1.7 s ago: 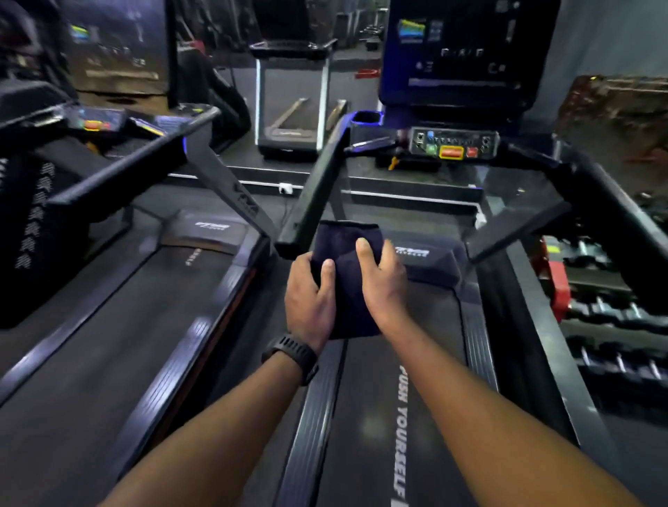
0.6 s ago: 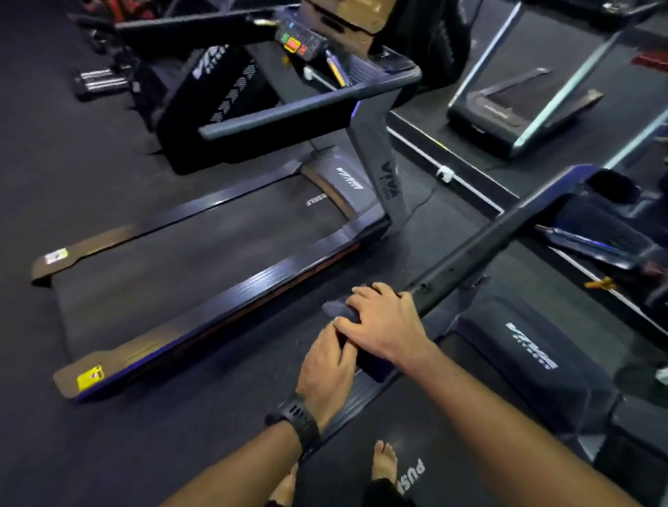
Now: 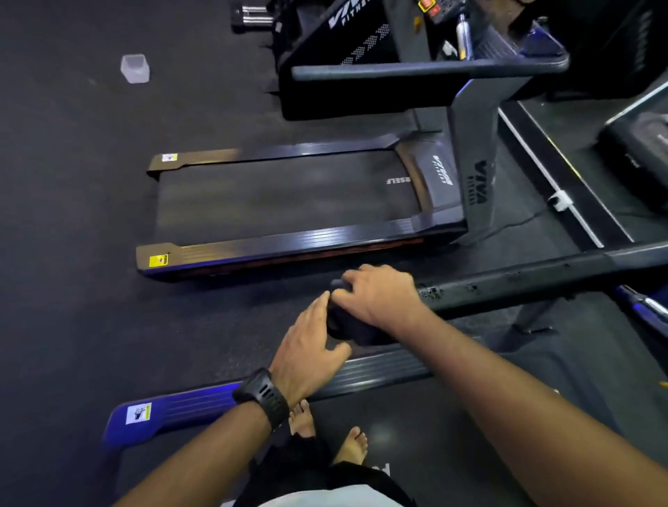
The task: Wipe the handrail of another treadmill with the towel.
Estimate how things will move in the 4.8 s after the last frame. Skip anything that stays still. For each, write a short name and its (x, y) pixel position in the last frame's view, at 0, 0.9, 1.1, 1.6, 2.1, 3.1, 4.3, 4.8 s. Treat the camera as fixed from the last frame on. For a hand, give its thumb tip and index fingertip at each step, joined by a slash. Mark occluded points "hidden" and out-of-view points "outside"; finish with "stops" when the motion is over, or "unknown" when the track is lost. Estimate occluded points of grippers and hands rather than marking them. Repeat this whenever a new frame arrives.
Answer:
dark navy towel: (358, 316) (371, 313) (363, 316) (378, 311) (379, 313) (382, 311) (398, 310) (406, 308)
left hand: (350, 342)/(333, 292) (356, 336)/(327, 289) (356, 336)/(330, 292) (358, 331)/(327, 284) (359, 329)/(327, 285) (367, 330)/(333, 286) (377, 328)/(337, 288) (382, 328)/(342, 290)
right hand: (338, 289)/(350, 288) (345, 293)/(352, 287) (333, 299)/(340, 292) (344, 280)/(356, 287) (351, 288)/(358, 286) (351, 287)/(361, 291) (368, 282)/(373, 285) (378, 278)/(389, 280)

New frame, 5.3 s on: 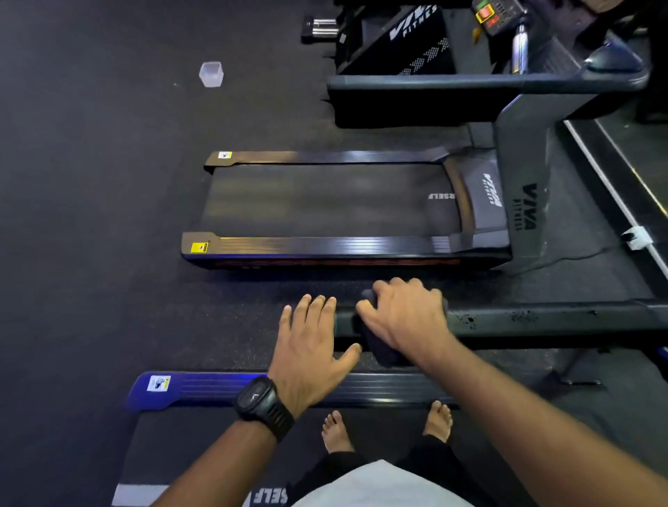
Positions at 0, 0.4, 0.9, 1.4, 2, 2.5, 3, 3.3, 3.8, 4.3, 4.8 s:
dark navy towel: (395, 327) (405, 329) (402, 329) (409, 328) (425, 330) (428, 330) (442, 325) (438, 330) (456, 327) (467, 329) (465, 329)
left hand: (355, 345)/(331, 296) (361, 341)/(332, 295) (375, 335)/(345, 297) (379, 335)/(350, 296) (386, 337)/(357, 300) (393, 338)/(365, 299) (405, 340)/(374, 301) (406, 339)/(374, 301) (422, 336)/(391, 298) (427, 340)/(393, 301) (428, 340)/(395, 302)
right hand: (364, 298)/(378, 297) (374, 299)/(389, 298) (368, 305)/(377, 300) (380, 292)/(391, 299) (393, 310)/(400, 300) (398, 300)/(404, 300) (411, 287)/(419, 295) (409, 297)/(414, 298) (426, 288)/(435, 296) (436, 298)/(444, 297) (429, 315)/(433, 309)

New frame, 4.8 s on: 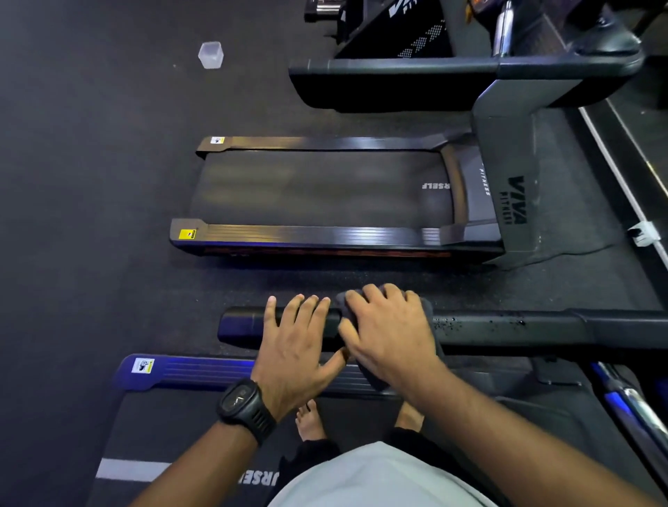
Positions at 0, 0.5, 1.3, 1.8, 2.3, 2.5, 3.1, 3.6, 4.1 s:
dark navy towel: (384, 337) (390, 335) (407, 334) (427, 334) (432, 336) (442, 335) (441, 339) (446, 334) (469, 335)
left hand: (345, 346)/(322, 304) (352, 348)/(332, 303) (371, 349)/(349, 304) (381, 348)/(359, 303) (386, 346)/(362, 304) (392, 346)/(366, 303) (397, 352)/(371, 304) (409, 355)/(382, 305) (420, 354)/(390, 308)
right hand: (344, 321)/(358, 313) (363, 295)/(375, 300) (378, 292)/(390, 301) (394, 300)/(409, 301) (396, 313)/(403, 304) (410, 293)/(422, 300) (403, 316)/(410, 311) (413, 295)/(421, 299) (439, 291)/(449, 301)

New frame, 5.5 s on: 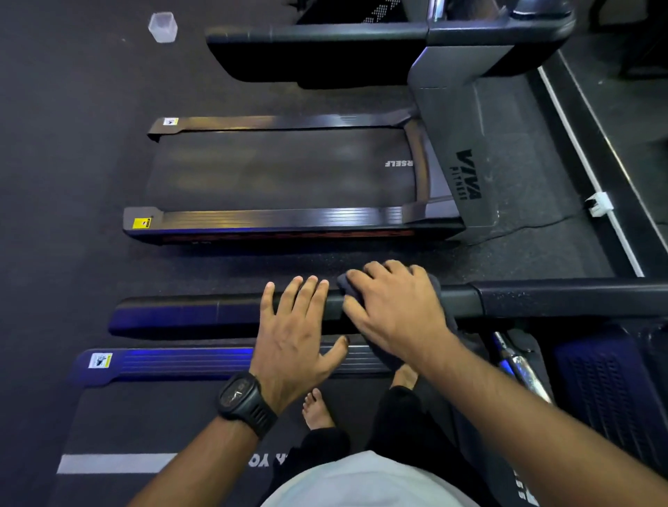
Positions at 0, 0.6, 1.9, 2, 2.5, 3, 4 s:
dark navy towel: (392, 315) (415, 312) (427, 311) (420, 313) (441, 308) (460, 308) (461, 305)
left hand: (343, 336)/(320, 287) (363, 338)/(342, 287) (379, 337)/(359, 286) (380, 335)/(360, 284) (392, 334)/(370, 283) (403, 333)/(383, 282) (417, 336)/(403, 276)
right hand: (349, 298)/(360, 292) (382, 274)/(397, 278) (382, 296)/(399, 295) (381, 281)/(395, 287) (409, 266)/(423, 279) (419, 272)/(435, 276) (431, 267)/(444, 276)

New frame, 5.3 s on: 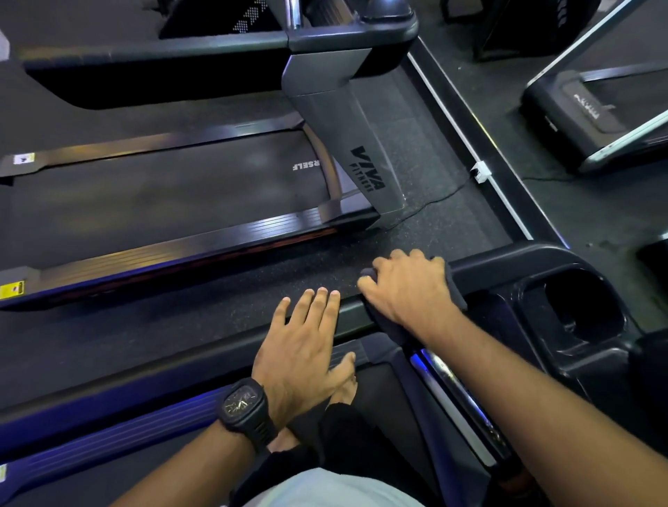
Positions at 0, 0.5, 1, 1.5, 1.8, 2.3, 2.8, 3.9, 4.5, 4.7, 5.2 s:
dark navy towel: (409, 300) (399, 307) (411, 297) (432, 290) (432, 293) (445, 291) (436, 295) (460, 283) (463, 278) (482, 274) (473, 276)
left hand: (353, 350)/(331, 291) (357, 351)/(336, 293) (368, 347)/(351, 285) (385, 340)/(369, 279) (384, 341)/(364, 284) (389, 344)/(372, 281) (400, 336)/(377, 280) (418, 329)/(401, 273) (422, 325)/(407, 267) (429, 322)/(414, 264) (434, 317)/(420, 262)
right hand: (367, 273)/(382, 271) (354, 286)/(366, 283) (371, 264)/(385, 268) (391, 265)/(404, 264) (392, 262)/(406, 265) (409, 262)/(423, 262) (391, 271)/(402, 270) (425, 261)/(439, 261) (417, 253)/(428, 259) (440, 247)/(456, 249) (428, 259)/(440, 261)

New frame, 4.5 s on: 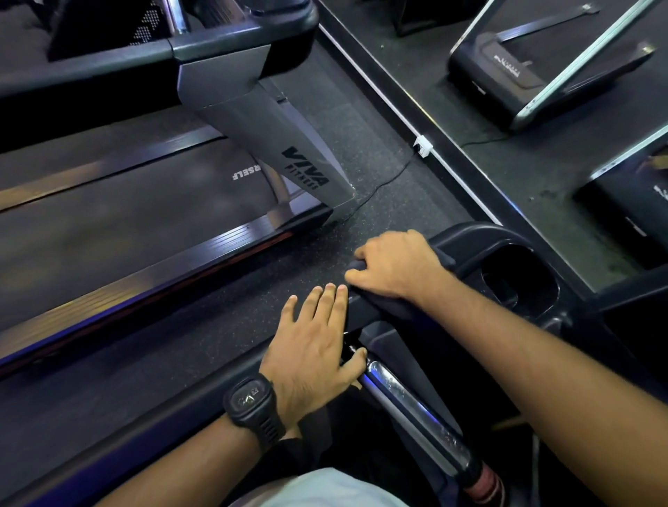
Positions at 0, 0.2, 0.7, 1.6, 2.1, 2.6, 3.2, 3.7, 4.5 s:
dark navy towel: (402, 280) (420, 271) (411, 277) (422, 267) (445, 258) (443, 263) (465, 247) (452, 270) (464, 292)
left hand: (364, 345)/(341, 283) (371, 340)/(348, 278) (376, 333)/(353, 275) (388, 329)/(369, 269) (398, 324)/(383, 263) (403, 318)/(387, 259) (407, 315)/(392, 256) (402, 319)/(389, 258) (397, 325)/(391, 261)
right hand: (349, 265)/(365, 266) (372, 253)/(391, 249) (361, 270)/(377, 266) (377, 248)/(393, 250) (400, 241)/(421, 236) (392, 246)/(405, 245) (433, 220)/(454, 218) (413, 256)/(438, 227) (434, 272)/(468, 241)

